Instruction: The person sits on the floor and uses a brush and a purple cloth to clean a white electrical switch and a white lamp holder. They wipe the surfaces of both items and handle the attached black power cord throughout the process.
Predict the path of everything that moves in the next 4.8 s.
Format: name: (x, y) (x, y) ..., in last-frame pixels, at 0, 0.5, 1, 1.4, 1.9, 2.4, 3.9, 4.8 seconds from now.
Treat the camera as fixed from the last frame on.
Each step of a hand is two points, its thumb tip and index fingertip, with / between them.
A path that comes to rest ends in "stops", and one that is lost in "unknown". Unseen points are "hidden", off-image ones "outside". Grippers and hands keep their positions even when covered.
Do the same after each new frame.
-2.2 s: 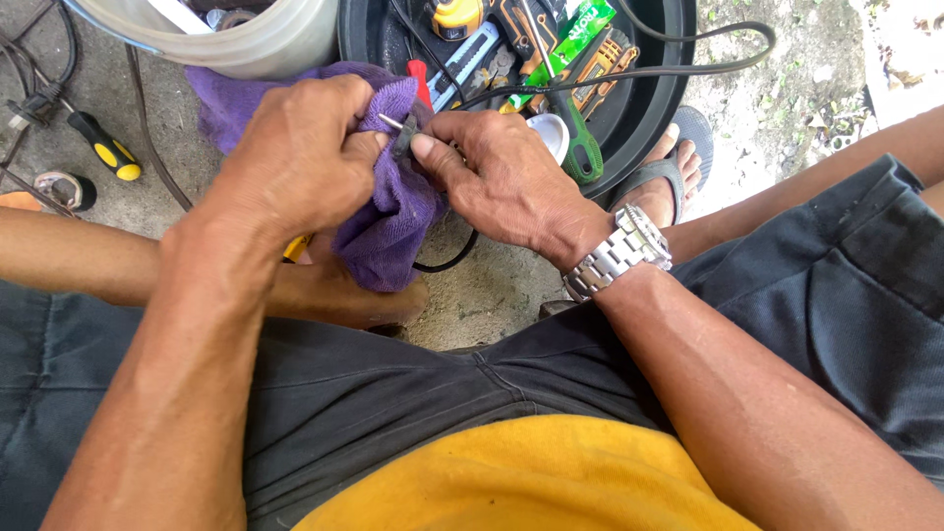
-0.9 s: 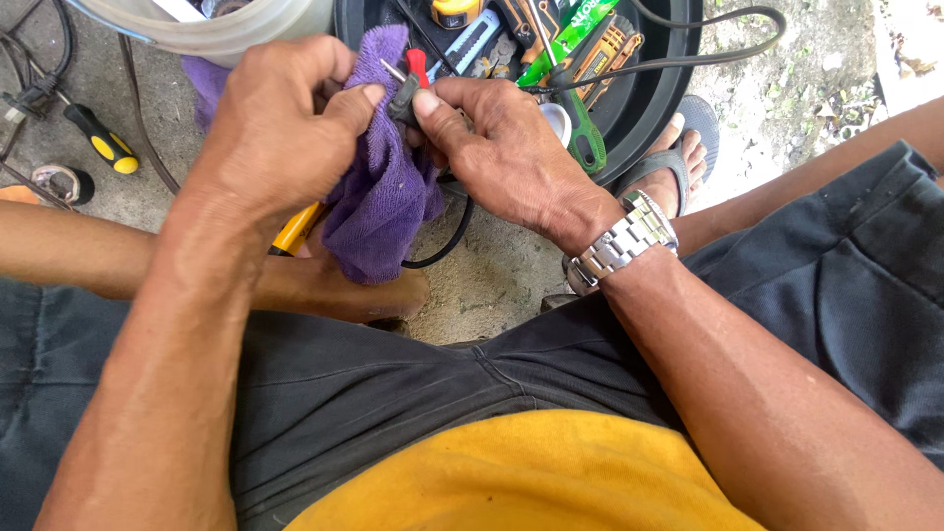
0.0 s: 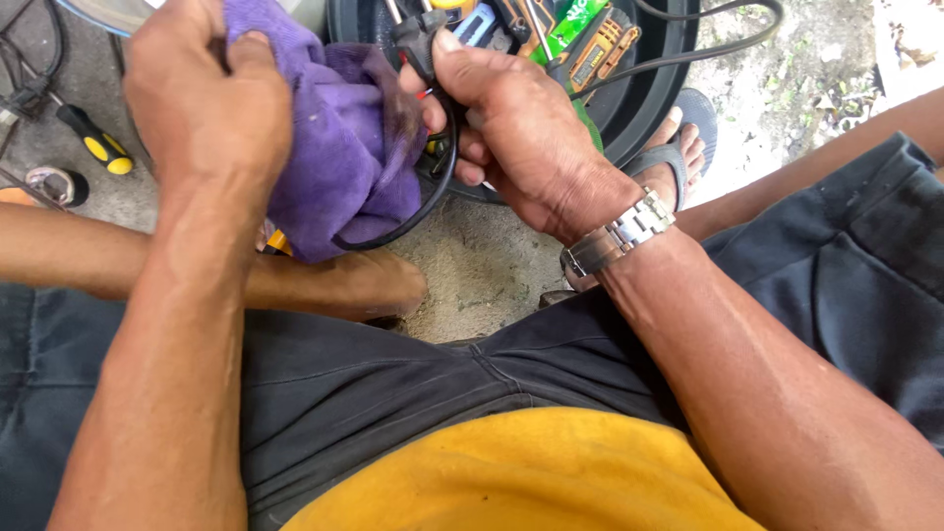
purple cloth: (336, 148) (354, 141) (393, 172) (371, 148) (398, 173) (394, 175) (368, 173) (368, 173)
black power cord with plug: (419, 44) (430, 35) (417, 37) (457, 34) (428, 38) (419, 38) (457, 205) (457, 205)
small white plug adapter: hidden hidden (474, 90) (508, 77) (487, 82) (483, 83) (525, 68) (462, 50)
left hand: (257, 26)/(257, 36) (300, 10)/(327, 32) (416, 60)/(431, 76) (349, 13)/(366, 17) (410, 53)/(408, 47) (397, 46)/(395, 48) unknown
right hand: (450, 33)/(414, 86) (449, 58)/(413, 75) (419, 88)/(439, 91) (445, 75)/(473, 75) (421, 84)/(452, 80) (418, 93)/(447, 83) (469, 50)/(468, 55) outside/(412, 8)

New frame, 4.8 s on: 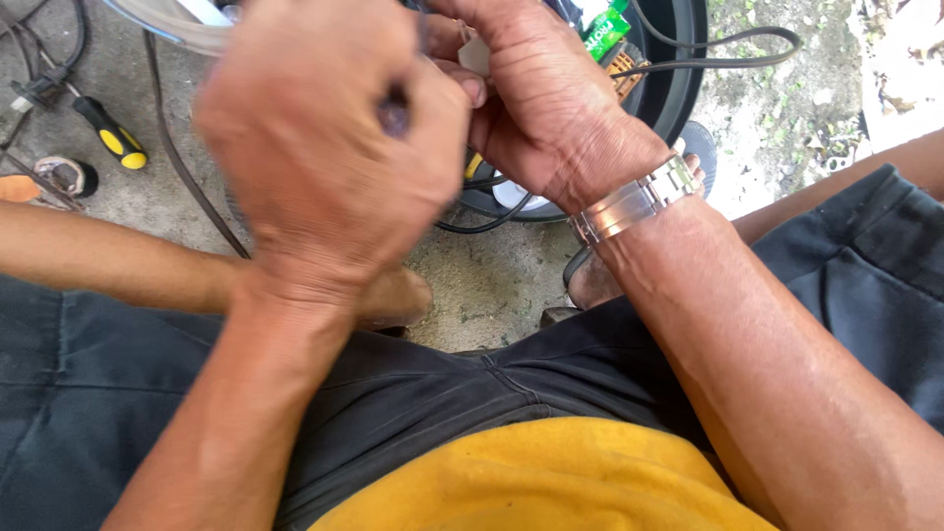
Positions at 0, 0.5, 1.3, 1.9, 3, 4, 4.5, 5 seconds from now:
white switch with black wire: hidden hidden (374, 44) (403, 59) (355, 98) (343, 97) (347, 89) (362, 105)
small white plug adapter: (474, 55) hidden hidden (496, 46) (459, 94) (443, 88) (445, 95) (449, 96)
left hand: (403, 63)/(390, 105) (336, 14)/(373, 45) (381, 41)/(371, 53) (388, 49)/(389, 57) outside unknown
right hand: outside/(426, 12) (430, 48)/(398, 23) (453, 18)/(410, 35) (431, 33)/(423, 52) (385, 90)/(374, 72) (375, 94)/(358, 89) (377, 90)/(364, 81) (377, 92)/(367, 80)

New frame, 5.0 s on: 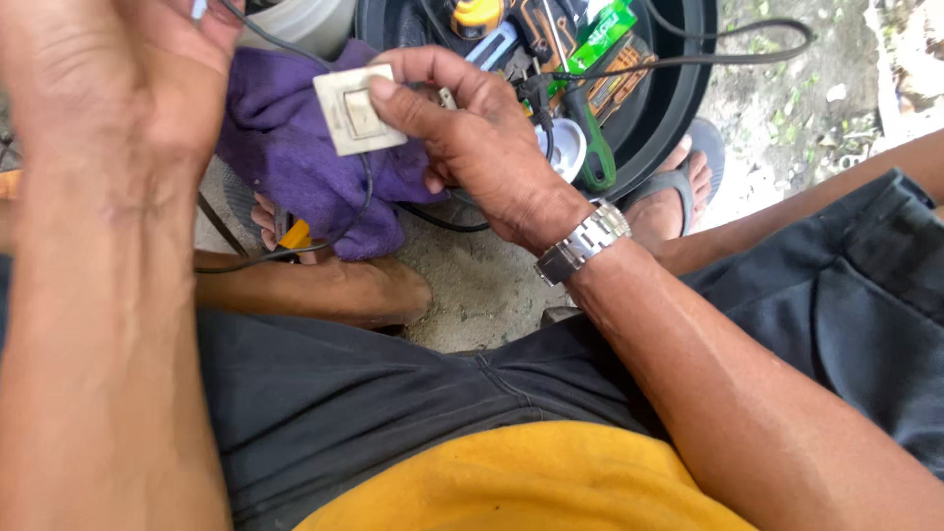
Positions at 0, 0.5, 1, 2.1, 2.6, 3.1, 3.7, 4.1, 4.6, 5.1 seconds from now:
white switch with black wire: (360, 109) (384, 110) (429, 188) (341, 269) (357, 286) (288, 121) (250, 119) (265, 75) (253, 96) (256, 94)
small white plug adapter: (445, 99) (456, 97) hidden hidden hidden hidden (674, 44) (680, 34) (655, 61) (597, 49)
left hand: outside outside (355, 0)/(376, 29) (476, 108)/(469, 147) (493, 127)/(480, 159) (508, 142)/(483, 162) (481, 132)/(471, 145) (482, 130)/(458, 150) (480, 160)/(469, 171) (475, 151)/(458, 169)
right hand: (373, 97)/(365, 85) (399, 97)/(399, 100) outside outside outside outside outside outside outside (649, 42)/(627, 48)

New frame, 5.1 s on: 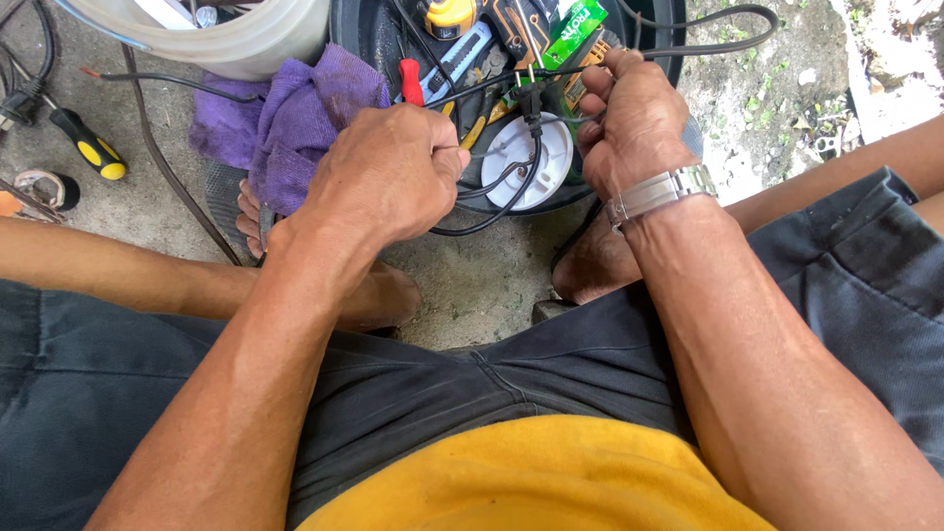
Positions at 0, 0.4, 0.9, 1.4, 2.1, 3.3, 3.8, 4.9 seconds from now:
white switch with black wire: (236, 97) (237, 103) (362, 250) (403, 228) (471, 96) (470, 100) (469, 104) (462, 110)
small white plug adapter: (576, 59) (525, 47) (450, 29) (475, 62) (510, 109) (526, 128) (519, 134) (519, 132)
left hand: (459, 156)/(441, 174) (439, 146)/(442, 146) (417, 48)/(429, 67) (363, 2)/(364, 17) (441, 90)/(460, 115) (443, 74)/(458, 102) (452, 107)/(456, 115) (449, 89)/(454, 101)
right hand: (625, 53)/(605, 58) (640, 43)/(595, 48) (461, 29)/(453, 90) (378, 268)/(412, 235) (434, 126)/(453, 126) (459, 136)/(472, 93) (460, 141)/(470, 100) (458, 144)/(469, 98)

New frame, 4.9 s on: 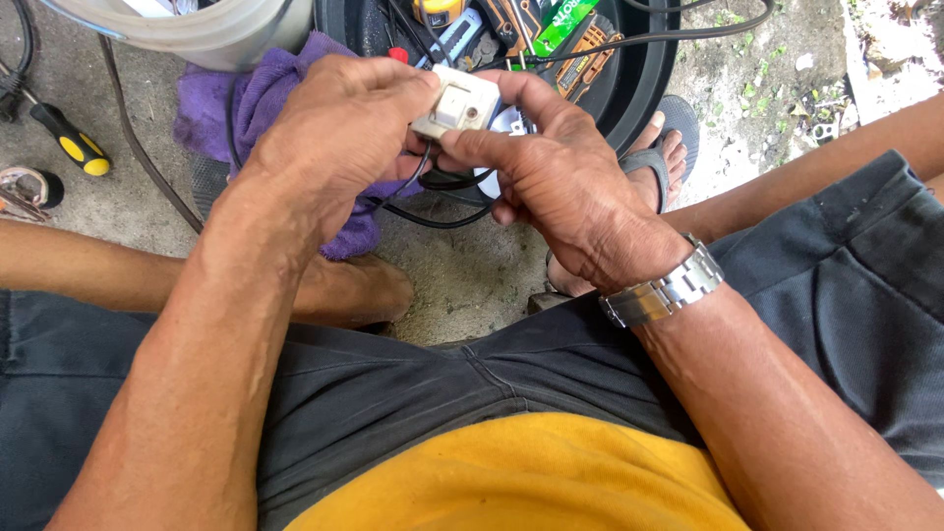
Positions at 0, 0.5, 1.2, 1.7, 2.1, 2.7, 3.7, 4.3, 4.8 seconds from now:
left hand: (443, 83)/(448, 95) (428, 99)/(449, 97) (430, 85)/(442, 90) (430, 87)/(442, 95) (430, 95)/(442, 96) (427, 88)/(445, 99) (429, 73)/(448, 83) (450, 104)/(454, 94) (458, 74)/(461, 92)
right hand: (452, 140)/(463, 92) (459, 112)/(460, 136) (461, 110)/(459, 135) (455, 118)/(453, 129) (472, 94)/(462, 141) (488, 94)/(470, 141) (496, 74)/(465, 135) (500, 64)/(464, 127) (491, 65)/(466, 117)

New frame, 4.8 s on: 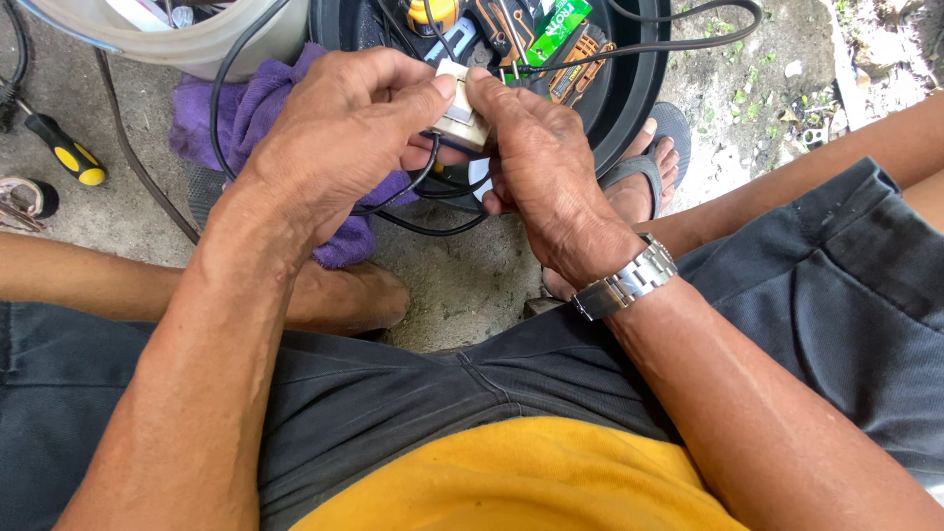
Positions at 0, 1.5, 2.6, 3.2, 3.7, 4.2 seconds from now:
white switch with black wire: (459, 106) (454, 102) (417, 99) (420, 99) (417, 96) (414, 94)
left hand: (452, 83)/(455, 101) (450, 99)/(445, 99) (403, 56)/(405, 98) (410, 90)/(406, 83) (399, 72)/(402, 86) (395, 45)/(403, 98)
right hand: (484, 74)/(461, 125) (492, 64)/(451, 113) (429, 64)/(416, 98) (437, 47)/(424, 107) (418, 62)/(416, 108) (422, 51)/(414, 102)

